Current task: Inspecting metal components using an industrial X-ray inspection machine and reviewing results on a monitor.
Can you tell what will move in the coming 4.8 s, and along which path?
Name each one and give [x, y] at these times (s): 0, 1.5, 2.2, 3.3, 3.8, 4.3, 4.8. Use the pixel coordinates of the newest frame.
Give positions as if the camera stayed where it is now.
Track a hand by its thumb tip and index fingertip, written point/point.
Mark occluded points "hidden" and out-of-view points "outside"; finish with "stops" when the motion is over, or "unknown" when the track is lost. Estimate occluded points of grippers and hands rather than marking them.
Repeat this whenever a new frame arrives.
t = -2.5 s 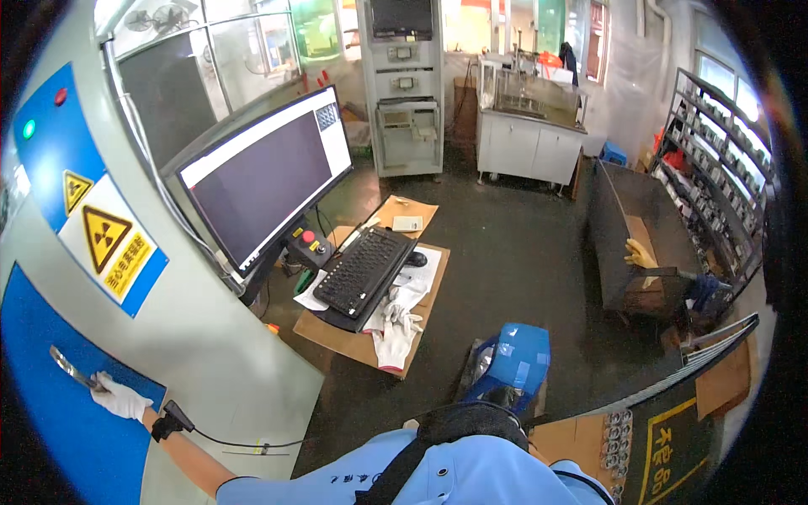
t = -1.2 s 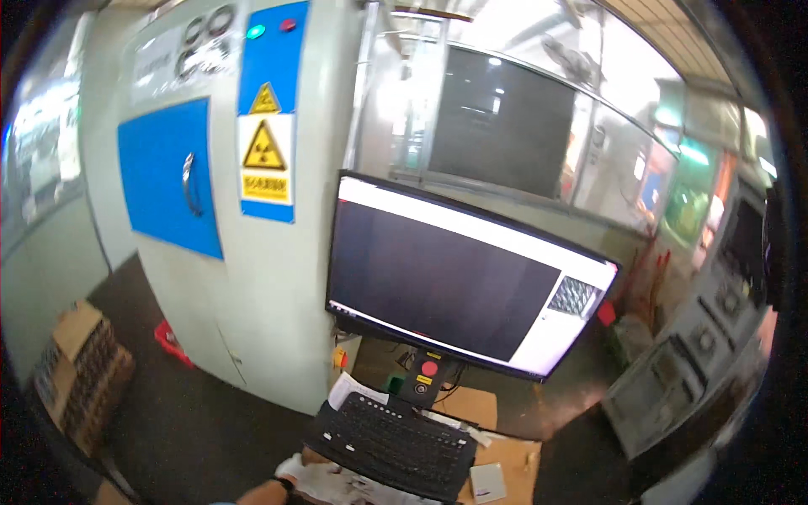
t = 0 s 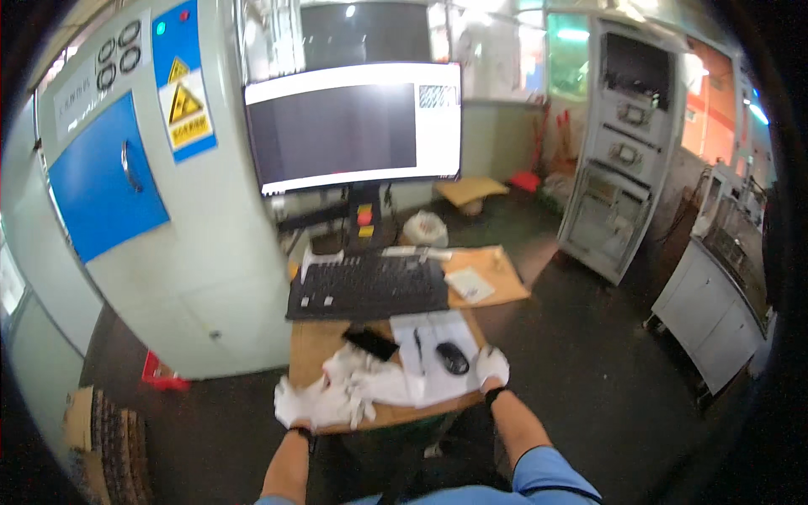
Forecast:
left hand: [304, 385]/[289, 379] [323, 386]/[308, 378] [318, 387]/[304, 379] stops
right hand: [488, 345]/[494, 349] [442, 362]/[443, 346] stops

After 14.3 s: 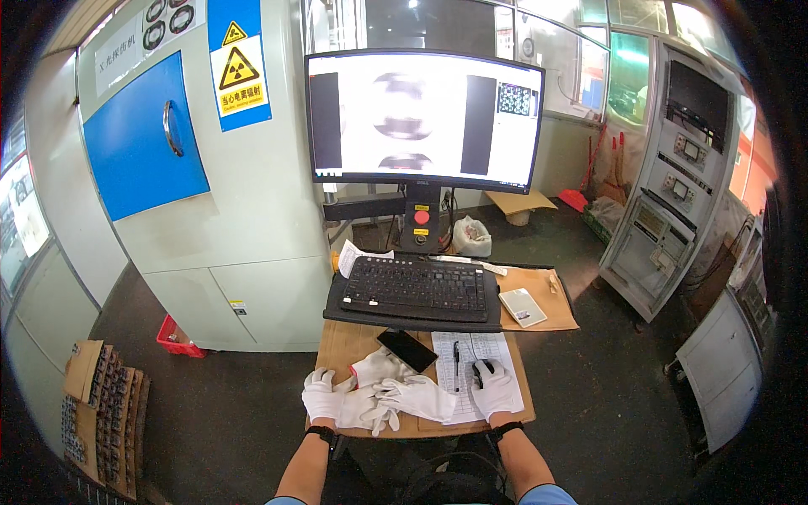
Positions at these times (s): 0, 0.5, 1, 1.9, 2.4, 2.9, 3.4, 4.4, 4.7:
right hand: [473, 379]/[477, 362] [475, 378]/[478, 363] [475, 379]/[478, 363] [473, 379]/[477, 363] [473, 379]/[479, 360] [473, 381]/[479, 362] [479, 398]/[489, 381] [444, 467]/[444, 461] [403, 467]/[402, 465]

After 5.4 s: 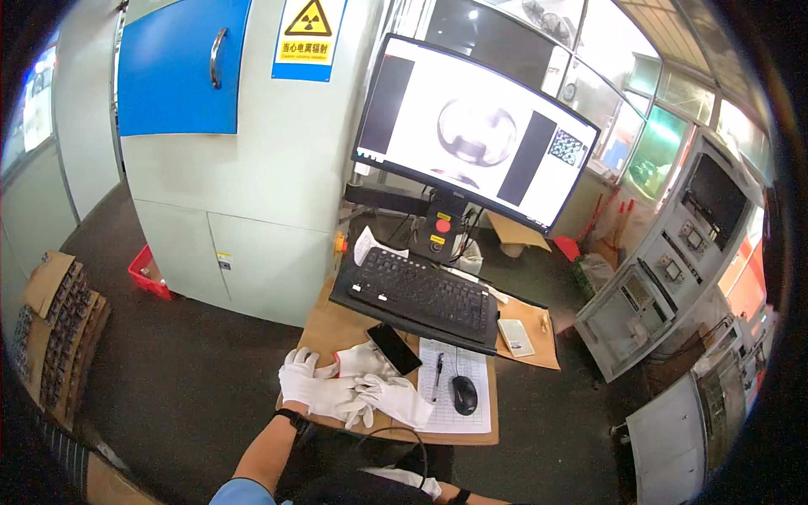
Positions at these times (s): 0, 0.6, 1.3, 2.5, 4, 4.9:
right hand: [356, 480]/[354, 485] [358, 490]/[357, 498] [422, 446]/[424, 455] [442, 393]/[451, 374] stops

